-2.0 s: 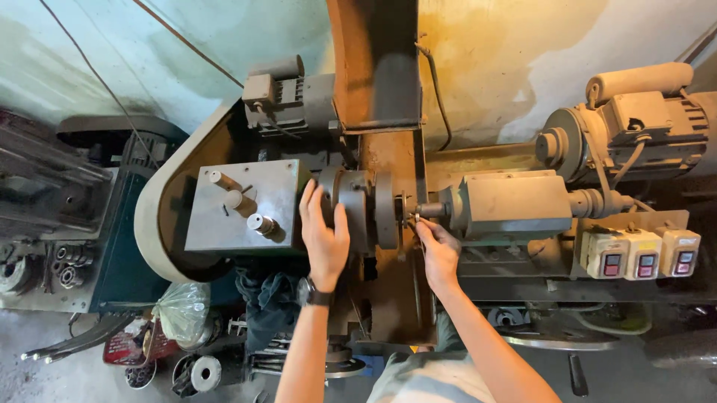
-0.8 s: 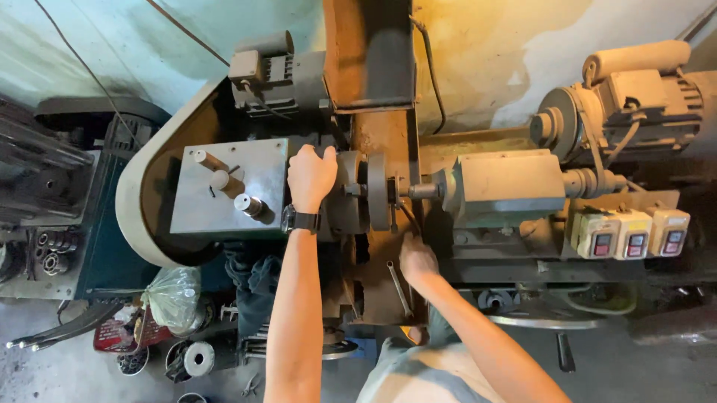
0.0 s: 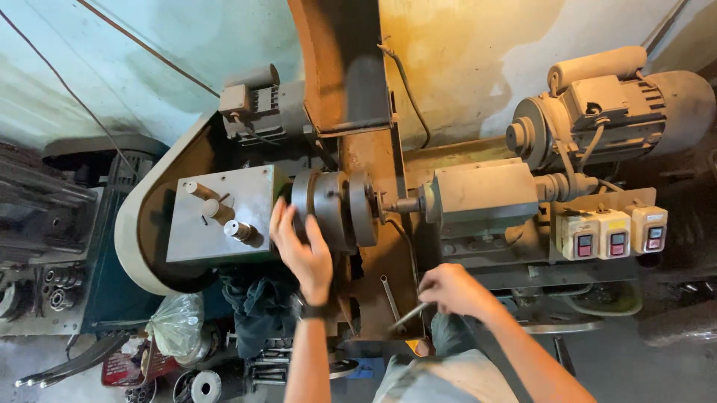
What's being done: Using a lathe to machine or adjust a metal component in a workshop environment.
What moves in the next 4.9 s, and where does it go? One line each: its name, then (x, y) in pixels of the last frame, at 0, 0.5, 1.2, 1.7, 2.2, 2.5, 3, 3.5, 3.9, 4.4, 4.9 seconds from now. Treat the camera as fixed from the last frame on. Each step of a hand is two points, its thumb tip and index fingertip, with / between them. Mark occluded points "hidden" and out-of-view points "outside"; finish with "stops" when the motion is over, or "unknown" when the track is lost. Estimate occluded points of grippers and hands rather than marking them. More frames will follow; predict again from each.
dark metal rod tool: (414, 312) (433, 269) (369, 143) (426, 138) (421, 154) (418, 160) (420, 157) (421, 151) (427, 153) (450, 135) (381, 132)
left hand: (312, 218)/(292, 206) (313, 175)/(297, 171) (309, 173)/(296, 176) (313, 171)/(301, 180) (313, 220)/(291, 209) (319, 253)/(293, 240) (312, 220)/(288, 208) (316, 165)/(297, 164) (313, 222)/(288, 204) (313, 183)/(297, 178) (316, 181)/(303, 187)
right hand: (428, 301)/(424, 296) (427, 279)/(415, 278) (366, 154)/(373, 159) (413, 150)/(420, 149) (417, 166)/(421, 164) (418, 169)/(420, 165) (417, 166)/(424, 162) (417, 164)/(422, 160) (422, 163)/(427, 161) (436, 138)/(433, 137) (374, 127)/(374, 136)

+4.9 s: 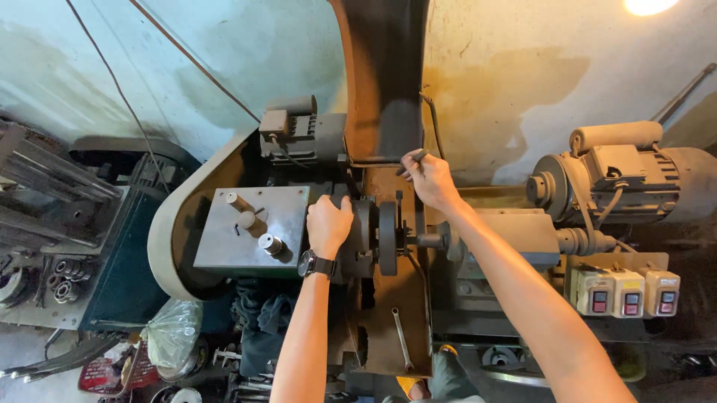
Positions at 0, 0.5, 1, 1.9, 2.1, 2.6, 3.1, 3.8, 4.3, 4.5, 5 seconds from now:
dark metal rod tool: (412, 162) (471, 182) (463, 185) (462, 184) (456, 170) (403, 174) (472, 174) (464, 183) stops
left hand: (345, 200)/(330, 205) (342, 223)/(325, 210) (338, 213)/(324, 199) (341, 218)/(325, 200) (339, 197)/(324, 198) (345, 190)/(328, 195) (340, 207)/(325, 199) (347, 191)/(327, 183) (344, 292)/(324, 276) (339, 225)/(325, 211) (341, 244)/(320, 229)
right hand: (406, 157)/(405, 166) (457, 179)/(466, 189) (453, 186)/(463, 192) (452, 184)/(465, 193) (447, 163)/(445, 174) (394, 169)/(402, 187) (457, 175)/(465, 181) (453, 184)/(466, 192) stops

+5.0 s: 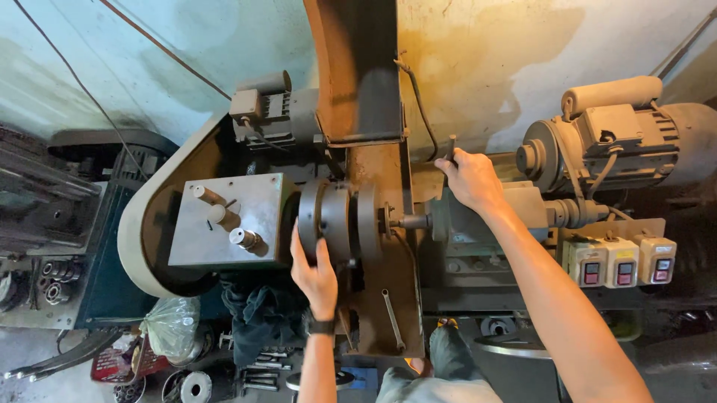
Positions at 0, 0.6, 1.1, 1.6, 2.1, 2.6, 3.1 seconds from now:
dark metal rod tool: (450, 161) (449, 161) (455, 150) (379, 163) (437, 148) (449, 160) (451, 156)
left hand: (320, 237)/(297, 223) (326, 183)/(307, 176) (318, 207)/(302, 199) (320, 188)/(307, 194) (316, 188)/(302, 187) (332, 286)/(303, 271) (318, 181)/(303, 187)
right hand: (437, 165)/(452, 170) (436, 164)/(453, 171) (445, 144)/(443, 153) (371, 156)/(380, 174) (428, 142)/(435, 158) (441, 164)/(453, 167) (439, 157)/(455, 164)

